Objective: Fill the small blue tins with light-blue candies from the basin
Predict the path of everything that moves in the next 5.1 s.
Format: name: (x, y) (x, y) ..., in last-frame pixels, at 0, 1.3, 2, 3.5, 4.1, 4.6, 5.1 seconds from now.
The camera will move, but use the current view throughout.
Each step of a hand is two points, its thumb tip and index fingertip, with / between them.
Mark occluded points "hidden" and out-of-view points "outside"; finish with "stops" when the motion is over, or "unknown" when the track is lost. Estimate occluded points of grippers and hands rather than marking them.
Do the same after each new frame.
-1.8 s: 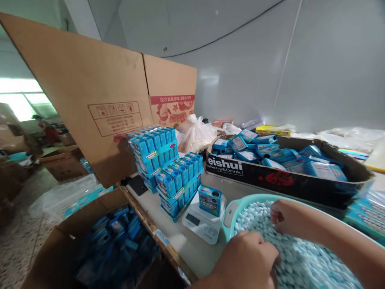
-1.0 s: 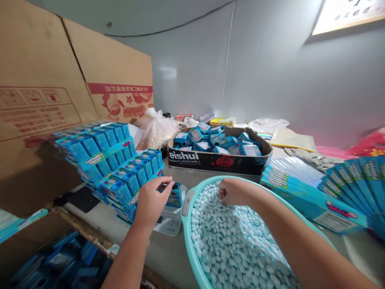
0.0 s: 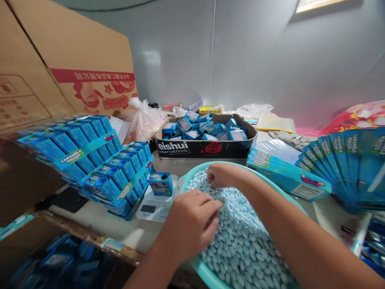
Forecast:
left hand: (209, 211)/(217, 205) (172, 183)/(178, 179) (162, 177)/(167, 173) (163, 172)/(165, 167) (186, 158)/(179, 154) (187, 159)/(182, 158) (192, 149)/(181, 148)
right hand: (216, 189)/(211, 188) (215, 189)/(211, 188) (215, 189)/(208, 185) (216, 189)/(208, 184) (215, 188)/(208, 185) (213, 188)/(208, 185) (210, 185)/(206, 182)

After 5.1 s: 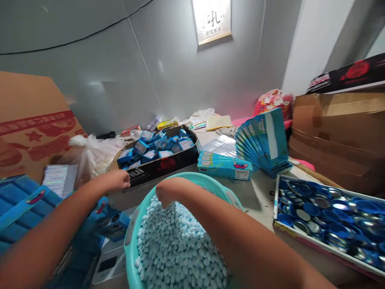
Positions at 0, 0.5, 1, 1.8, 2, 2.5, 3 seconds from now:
left hand: (139, 177)/(128, 179) (106, 205)/(106, 202) (62, 228)/(62, 225) (117, 218)/(121, 209) (94, 216)/(100, 207) (59, 229)/(64, 219) (67, 226)/(70, 220)
right hand: (164, 206)/(163, 204) (163, 213)/(162, 206) (164, 216)/(165, 208) (161, 218)/(163, 212) (163, 218)/(163, 211) (165, 216)/(163, 213) (165, 215)/(162, 214)

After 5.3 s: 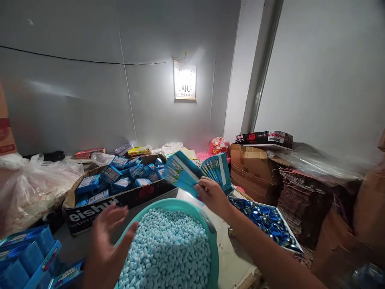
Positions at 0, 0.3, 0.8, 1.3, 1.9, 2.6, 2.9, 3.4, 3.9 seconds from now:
small blue tin: (67, 275) (67, 275) (67, 275) (67, 275) (67, 275) (67, 275) (87, 269) (75, 270) (97, 274)
stack of blue display trays: (182, 173) (155, 174) (194, 163) (199, 194) stops
single blue display tray: hidden hidden (249, 158) (277, 168) (87, 227) outside outside stops
left hand: (144, 216)/(125, 197) (179, 188)/(170, 188) (229, 173)/(214, 166) (215, 169)/(203, 163) (69, 273)/(57, 286) outside (100, 280)/(94, 257) (77, 256)/(67, 277) (110, 287)/(107, 252)
right hand: (194, 186)/(197, 195) (187, 207)/(184, 219) (259, 187)/(252, 194) (284, 203)/(278, 202) (169, 210)/(158, 203) (182, 276)/(161, 254) (174, 273)/(164, 257) (173, 269)/(164, 255) (173, 264)/(165, 255)

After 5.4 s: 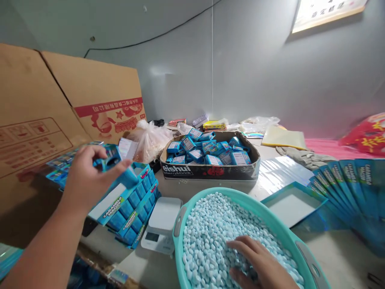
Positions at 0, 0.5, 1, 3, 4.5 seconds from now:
small blue tin: (117, 165) (131, 158) (135, 157) (137, 160) (137, 160)
small blue tin: hidden hidden hidden (212, 193) (223, 195)
left hand: (130, 160)/(111, 162) (140, 153)/(124, 156) (146, 156)/(132, 159) (212, 192)/(206, 180) (229, 204)/(225, 188)

